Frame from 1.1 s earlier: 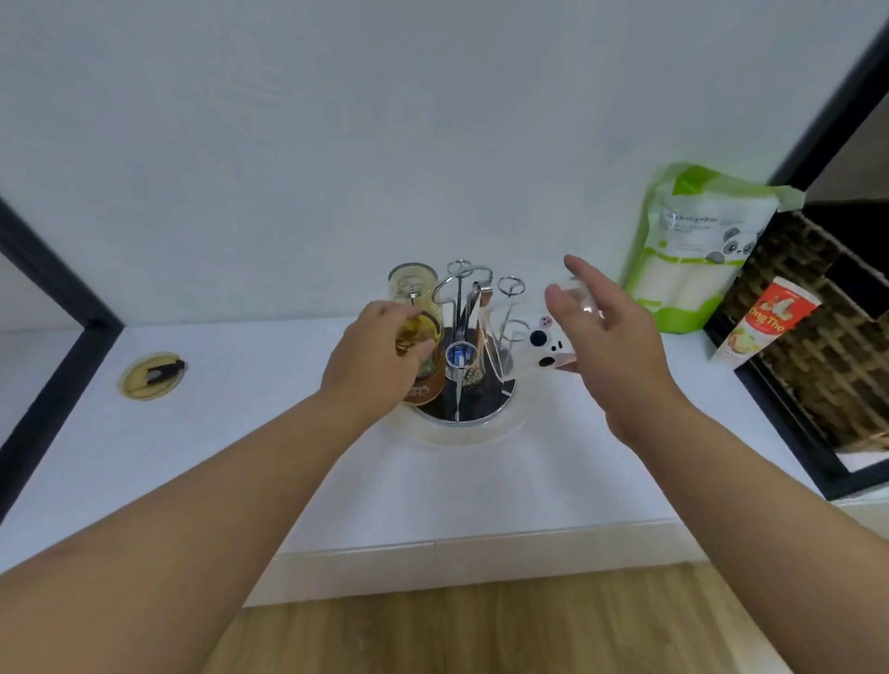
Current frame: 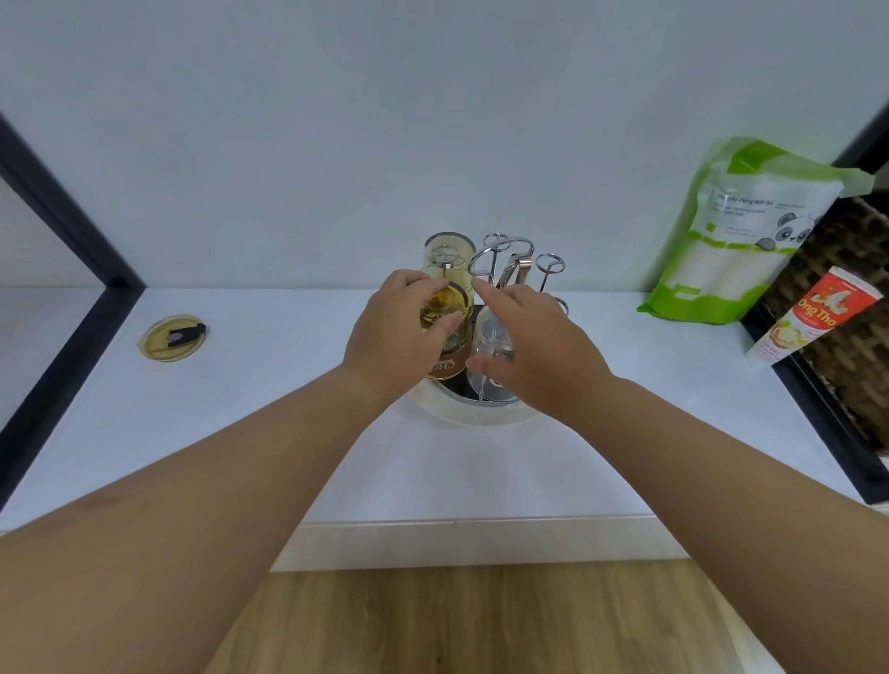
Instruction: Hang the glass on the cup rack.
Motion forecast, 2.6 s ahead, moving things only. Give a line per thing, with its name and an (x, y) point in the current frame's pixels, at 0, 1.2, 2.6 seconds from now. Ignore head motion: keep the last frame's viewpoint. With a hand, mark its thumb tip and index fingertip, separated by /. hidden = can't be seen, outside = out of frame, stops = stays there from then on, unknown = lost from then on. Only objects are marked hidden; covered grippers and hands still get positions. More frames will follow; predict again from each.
amber glass with brown band: (446, 331) (443, 332) (496, 358)
pale yellow-green glass: (449, 260) (456, 265) (441, 309)
left hand: (454, 310)/(443, 277) (439, 242)/(450, 228) (446, 319)/(449, 267)
right hand: (471, 359)/(476, 274) (486, 356)/(507, 292) (490, 376)/(508, 311)

